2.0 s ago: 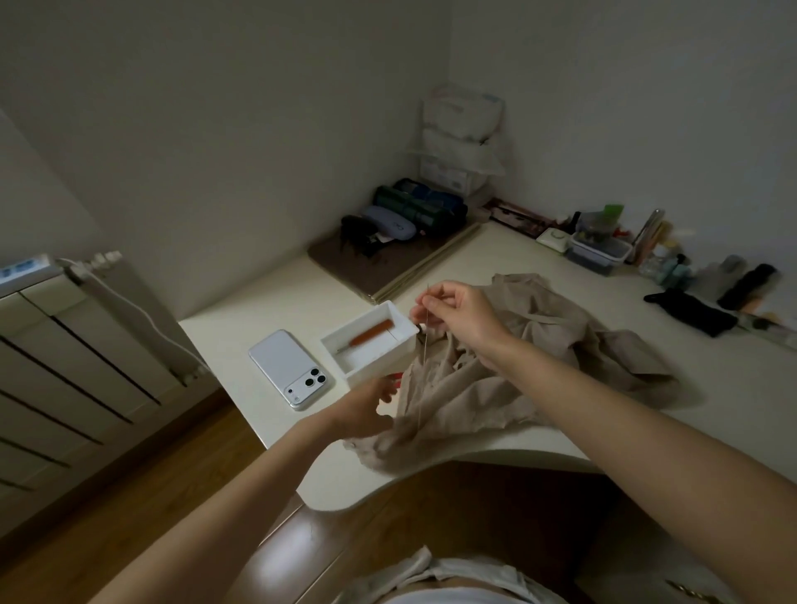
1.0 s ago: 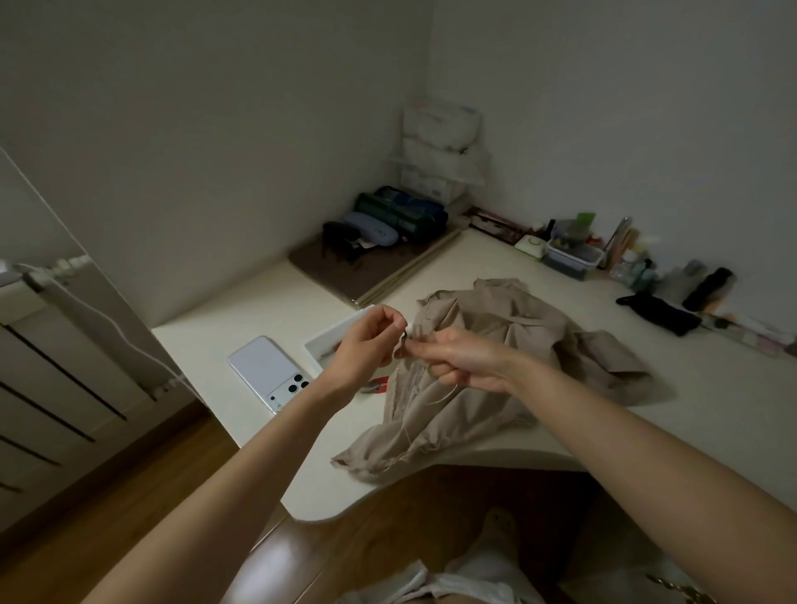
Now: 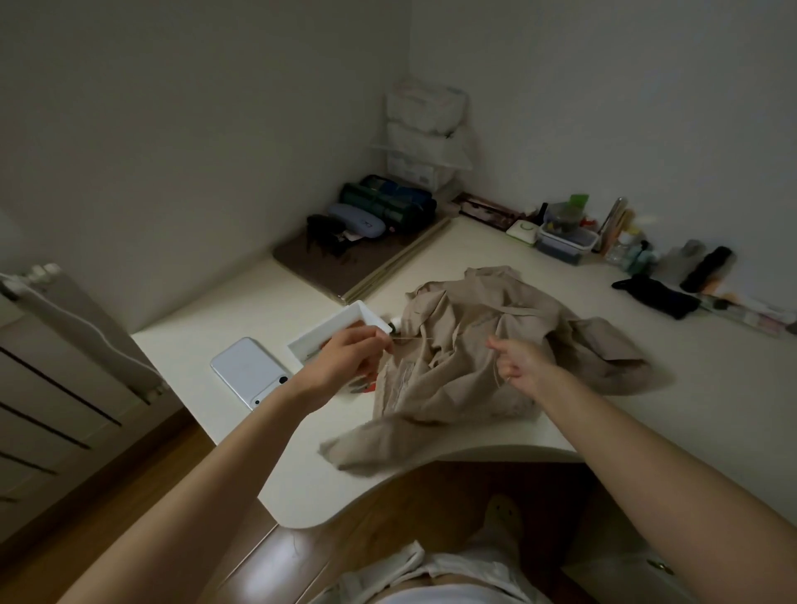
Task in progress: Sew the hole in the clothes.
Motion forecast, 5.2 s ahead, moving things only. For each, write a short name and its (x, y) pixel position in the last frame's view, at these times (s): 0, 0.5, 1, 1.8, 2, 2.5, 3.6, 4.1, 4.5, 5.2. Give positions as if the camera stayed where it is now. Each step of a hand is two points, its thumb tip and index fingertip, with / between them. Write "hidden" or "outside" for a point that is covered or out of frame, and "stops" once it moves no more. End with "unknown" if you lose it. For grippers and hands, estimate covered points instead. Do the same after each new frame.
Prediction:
beige garment: (479, 352) (487, 344) (486, 347) (489, 340) stops
sewing needle with thread: (491, 339) (465, 334) (425, 347) (448, 339) (429, 345) (454, 374) (421, 380) (411, 384) (410, 375) (407, 362)
left hand: (385, 338)/(395, 355) (409, 330)/(418, 341) (405, 363)/(412, 364) (403, 372)/(403, 379) (406, 377)/(410, 385) (399, 381)/(397, 388) (401, 377)/(403, 385) (402, 379)/(402, 387) (403, 377)/(406, 385) (400, 359)/(408, 371)
right hand: (489, 343)/(480, 345) (443, 337)/(435, 333) (429, 346)/(419, 355) (457, 341)/(440, 333) (430, 343)/(427, 345) (462, 368)/(453, 372) (426, 373)/(419, 375) (413, 380)/(403, 381) (410, 369)/(407, 372) (406, 360)/(407, 352)

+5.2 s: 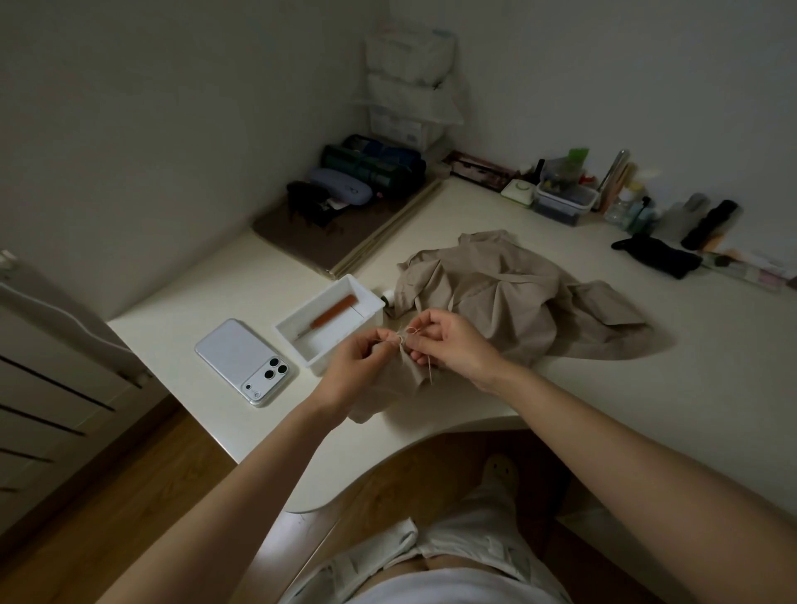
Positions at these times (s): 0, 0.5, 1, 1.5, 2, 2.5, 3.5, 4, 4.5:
beige garment: (486, 311) (484, 312) (487, 312) (482, 323) (482, 335) (482, 335) (484, 322) (491, 330) (494, 328)
sewing needle with thread: (403, 340) (385, 331) (400, 328) (458, 289) (480, 268) (510, 318) (492, 322) (468, 327) (400, 398)
left hand: (396, 337)/(405, 350) (393, 328)/(403, 340) (404, 335)/(413, 346) (374, 365)/(374, 374) (453, 343)/(465, 347) (398, 265)/(421, 284) (409, 311)/(420, 330) (387, 411)/(398, 380) (391, 403)/(387, 404)
right hand: (402, 338)/(403, 330) (393, 333)/(383, 327) (402, 325)/(404, 324) (459, 281)/(457, 288) (478, 273)/(471, 276) (511, 322)/(505, 325) (486, 318)/(482, 335) (469, 327)/(458, 333) (394, 403)/(399, 405)

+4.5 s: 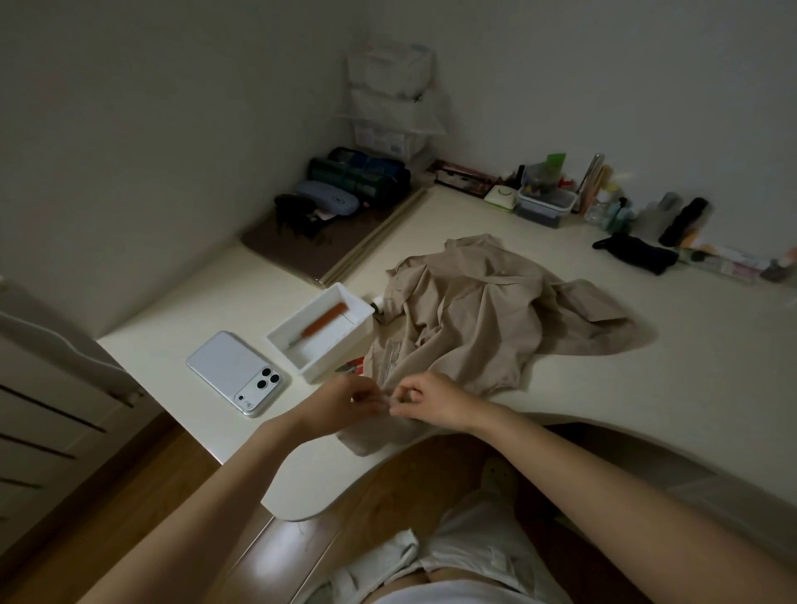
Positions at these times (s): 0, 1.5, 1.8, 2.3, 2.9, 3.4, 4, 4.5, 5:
beige garment: (479, 328) (508, 309) (509, 311) (511, 315) (507, 316) (509, 313) (513, 307) (511, 307) (508, 312)
sewing needle with thread: (391, 401) (453, 366) (458, 368) (453, 369) (434, 373) (438, 353) (439, 337) (442, 327) (443, 313)
left hand: (383, 406)/(379, 407) (428, 349)/(431, 356) (435, 356)/(442, 363) (440, 361)/(447, 367) (432, 387)/(442, 389) (428, 353)/(424, 357) (431, 338)/(431, 338) (440, 332)/(448, 333) (439, 362)/(443, 362)
right hand: (385, 406)/(390, 408) (464, 360)/(448, 366) (468, 361)/(454, 368) (463, 362)/(450, 372) (434, 376)/(436, 393) (441, 357)/(429, 359) (439, 336)/(443, 357) (444, 324)/(440, 322) (445, 304)/(439, 314)

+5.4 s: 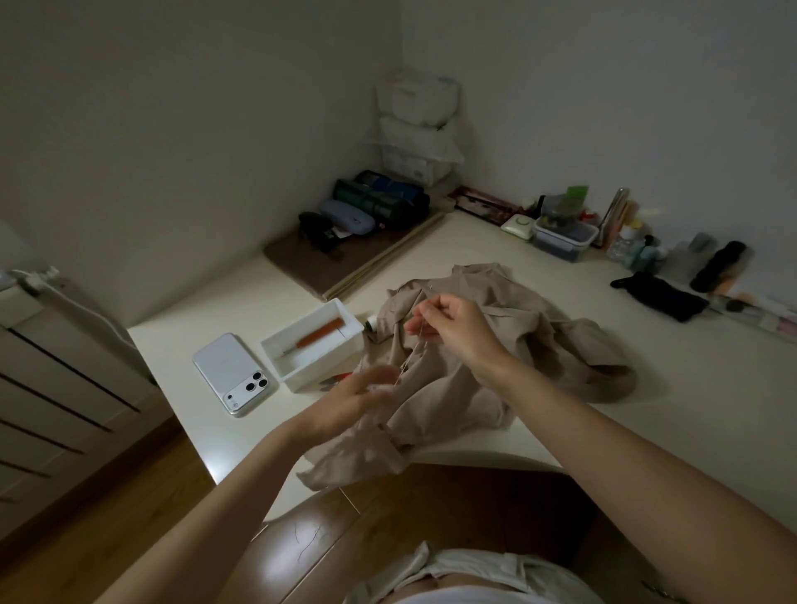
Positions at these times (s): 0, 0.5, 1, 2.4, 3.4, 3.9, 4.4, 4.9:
sewing needle with thread: (420, 305) (472, 335) (419, 333) (393, 383) (413, 380) (436, 349) (409, 381) (406, 390)
left hand: (401, 396)/(409, 374) (387, 312)/(408, 332) (402, 330)/(415, 355) (351, 331)/(365, 340) (387, 392)/(387, 385) (378, 379)/(390, 385) (385, 408)/(393, 401) (380, 395)/(384, 403)
right hand: (421, 304)/(412, 314) (465, 340)/(453, 352) (402, 329)/(389, 349) (386, 392)/(385, 391) (412, 376)/(417, 385) (453, 347)/(434, 343) (411, 377)/(405, 379) (408, 385)/(401, 387)

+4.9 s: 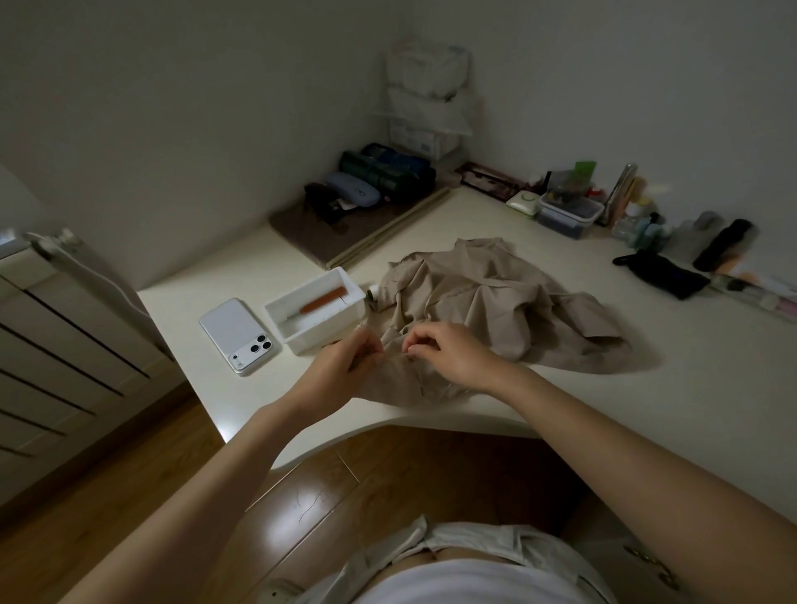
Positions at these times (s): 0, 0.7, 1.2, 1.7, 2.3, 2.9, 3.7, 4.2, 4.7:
beige garment: (481, 319) (481, 316) (482, 313) (481, 313) (482, 310) (480, 307) (473, 326) (466, 331) (466, 331)
sewing needle with thread: (403, 350) (397, 352) (400, 330) (400, 327) (407, 318) (386, 313) (426, 267) (441, 295) (474, 310)
left hand: (378, 354)/(381, 359) (385, 351)/(387, 358) (389, 341)/(397, 349) (389, 333)/(398, 342) (392, 323)/(400, 331) (393, 310)/(397, 323) (364, 367)/(363, 359) (397, 302)/(414, 322) (391, 268)/(399, 288)
right hand: (405, 345)/(398, 347) (397, 352)/(386, 359) (400, 334)/(387, 339) (400, 328)/(389, 333) (409, 320)/(404, 320) (388, 308)/(382, 306) (430, 266)/(407, 273) (446, 295)/(431, 308) (476, 315)/(462, 322)

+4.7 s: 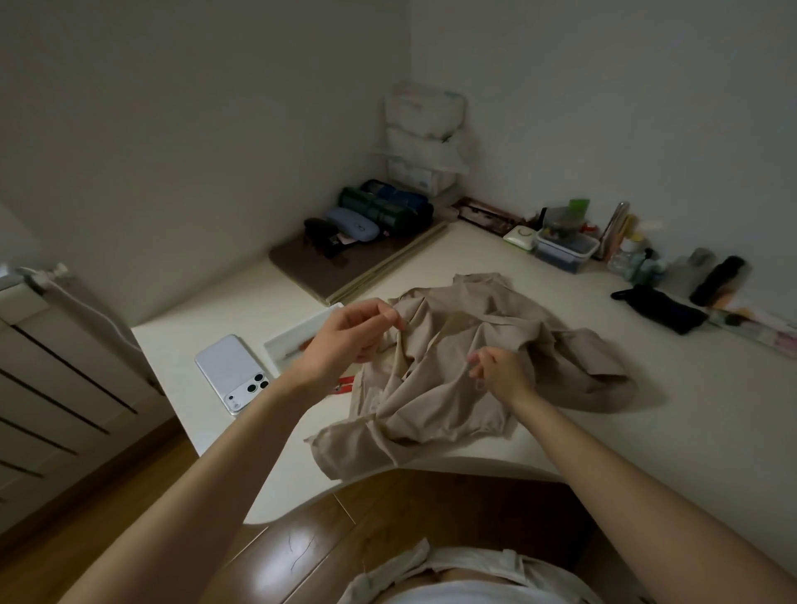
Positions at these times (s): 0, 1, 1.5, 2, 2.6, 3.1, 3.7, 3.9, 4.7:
beige garment: (470, 370) (475, 356) (477, 357) (474, 361) (476, 355) (481, 353) (480, 355) (480, 357) (479, 362)
sewing needle with thread: (479, 351) (482, 346) (410, 350) (441, 332) (443, 363) (402, 379) (413, 379) (418, 384) (450, 424)
left hand: (397, 312)/(405, 333) (401, 343)/(403, 361) (408, 362)/(411, 371) (376, 412)/(377, 395) (374, 381)/(377, 382) (384, 369)/(382, 383) (378, 408)/(372, 391) (357, 419)/(349, 406) (380, 436)/(382, 427)
right hand: (480, 354)/(465, 361) (485, 358)/(470, 369) (411, 346)/(399, 364) (443, 337)/(425, 349) (447, 350)/(435, 367) (401, 385)/(396, 381) (412, 378)/(416, 381) (415, 383)/(420, 387) (443, 432)/(448, 428)

